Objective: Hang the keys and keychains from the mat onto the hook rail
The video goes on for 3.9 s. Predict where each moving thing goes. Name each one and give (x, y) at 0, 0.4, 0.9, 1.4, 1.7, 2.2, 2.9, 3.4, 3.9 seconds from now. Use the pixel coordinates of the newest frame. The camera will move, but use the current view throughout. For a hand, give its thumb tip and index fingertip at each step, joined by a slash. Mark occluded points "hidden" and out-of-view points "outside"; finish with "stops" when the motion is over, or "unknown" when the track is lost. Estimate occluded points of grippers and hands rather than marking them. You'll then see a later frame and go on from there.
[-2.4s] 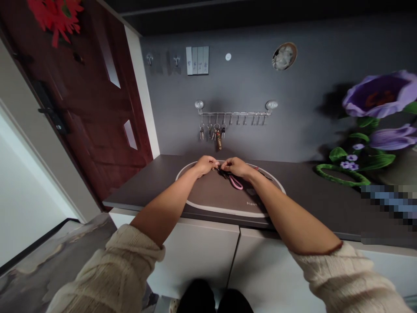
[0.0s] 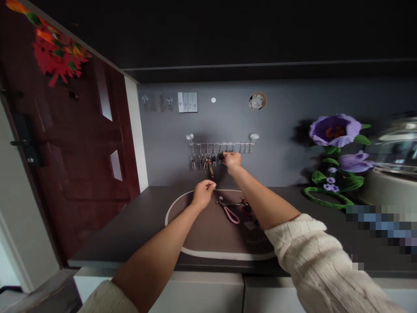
pink loop keychain: (230, 213) (230, 213) (230, 213) (230, 213) (230, 213) (231, 212) (223, 207) (228, 202) (231, 195)
left hand: (216, 184)/(216, 186) (215, 184)/(216, 186) (215, 187)/(216, 188) (218, 196)/(218, 196) (223, 199)/(219, 201) (222, 202)/(218, 205) (220, 190)/(221, 193) (220, 186)/(220, 187) (222, 181)/(223, 181)
right hand: (223, 152)/(222, 154) (223, 155)/(222, 156) (226, 159)/(224, 159) (226, 188)/(225, 188) (227, 199)/(224, 200) (224, 200)/(223, 202) (223, 194)/(224, 195) (225, 185)/(225, 186) (227, 180)/(226, 180)

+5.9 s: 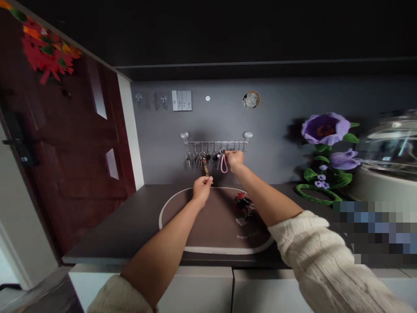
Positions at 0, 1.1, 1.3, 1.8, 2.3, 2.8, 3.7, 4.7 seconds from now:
keys with brown leather strap: hidden (258, 218) (258, 218) (258, 218) (258, 218) (258, 218) (252, 211) (251, 201)
left hand: (213, 177)/(213, 180) (217, 183)/(217, 185) (218, 185)/(218, 186) (229, 190)/(229, 189) (227, 197)/(226, 195) (227, 197)/(226, 194) (229, 194)/(228, 192) (237, 192)/(236, 190)

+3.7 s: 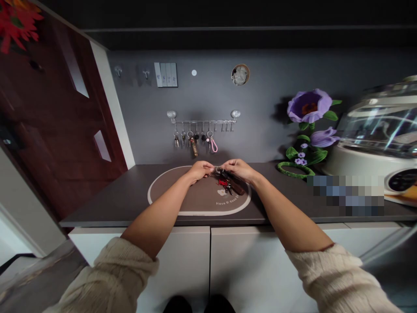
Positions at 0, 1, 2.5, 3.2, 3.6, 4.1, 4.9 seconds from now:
keys with brown leather strap: (233, 183) (232, 173) (226, 155) (223, 147) stops
left hand: (215, 170)/(214, 169) (221, 167)/(221, 166) (224, 140)/(225, 142) (217, 139)/(217, 138) (213, 150)/(214, 152) (214, 151)/(215, 153) (219, 168)/(218, 168)
right hand: (223, 167)/(221, 169) (230, 155)/(229, 157) (229, 136)/(229, 140) (225, 131)/(226, 134) (226, 128)/(226, 133) (225, 134)/(224, 137) (225, 158)/(225, 158)

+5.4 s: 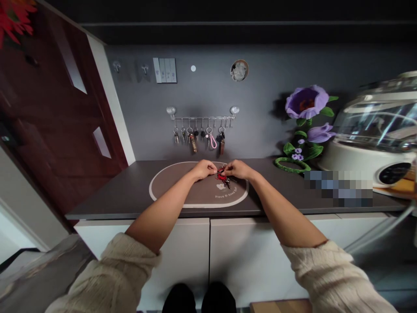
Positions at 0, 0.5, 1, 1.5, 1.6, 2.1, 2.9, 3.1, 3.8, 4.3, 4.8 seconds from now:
keys with red loop strap: (223, 177) (222, 177) (222, 173) (220, 167) (218, 165) (216, 159) (218, 141) (218, 137) (217, 133) stops
left hand: (218, 172)/(218, 172) (220, 170)/(219, 171) (224, 168)/(223, 169) (221, 161)/(220, 162) (219, 158)/(218, 159) (217, 152)/(217, 153) (211, 150)/(212, 150) (211, 151)/(212, 152) (212, 153)/(213, 154) (213, 154)/(213, 155) (215, 159)/(215, 159)
right hand: (222, 174)/(224, 175) (221, 171)/(222, 174) (221, 160)/(222, 164) (224, 157)/(223, 156) (223, 158)/(222, 157) (220, 148)/(218, 149) (217, 132)/(218, 134) (219, 128)/(217, 129) (220, 125)/(218, 127) (221, 130)/(218, 128) (224, 155)/(223, 156)

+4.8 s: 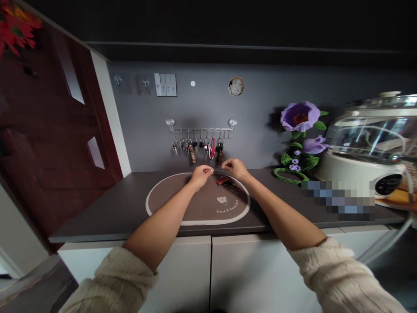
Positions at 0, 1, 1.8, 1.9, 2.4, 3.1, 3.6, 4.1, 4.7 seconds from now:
keys with orange-red tag: (222, 182) (221, 181) (222, 179) (223, 179) (222, 173) (221, 167) (227, 153) (226, 148) (224, 152)
left hand: (214, 170)/(214, 171) (216, 177)/(217, 176) (216, 169)/(217, 169) (217, 169)/(218, 168) (218, 164)/(218, 165) (217, 160)/(217, 160) (214, 162)/(215, 164) stops
right hand: (223, 167)/(222, 167) (224, 176)/(224, 179) (222, 166)/(223, 169) (223, 164)/(223, 168) (223, 162)/(222, 163) (223, 159)/(223, 161) (229, 145)/(229, 148) (229, 137)/(228, 138) (229, 140)/(228, 141)

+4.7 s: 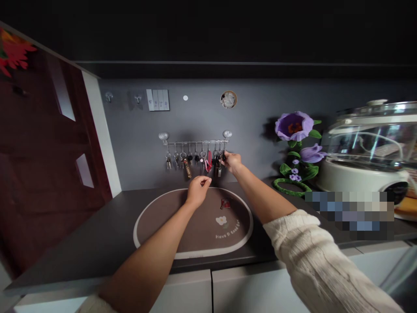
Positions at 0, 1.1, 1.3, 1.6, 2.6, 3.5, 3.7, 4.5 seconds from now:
keys with dark red fob: (225, 204) (225, 204) (225, 204) (225, 204) (223, 201) (221, 195) (220, 194) (225, 186)
left hand: (210, 179)/(212, 180) (212, 181)/(214, 182) (213, 183)/(214, 182) (215, 188)/(216, 188) (219, 191)/(219, 191) (220, 186)/(219, 187) (219, 184)/(218, 185) (217, 182)/(217, 182)
right hand: (224, 152)/(223, 153) (225, 166)/(225, 166) (224, 177)/(224, 177) (226, 196)/(228, 196) (225, 192)/(225, 191) (223, 186)/(223, 185) (223, 187)/(222, 185) (226, 178)/(227, 181)

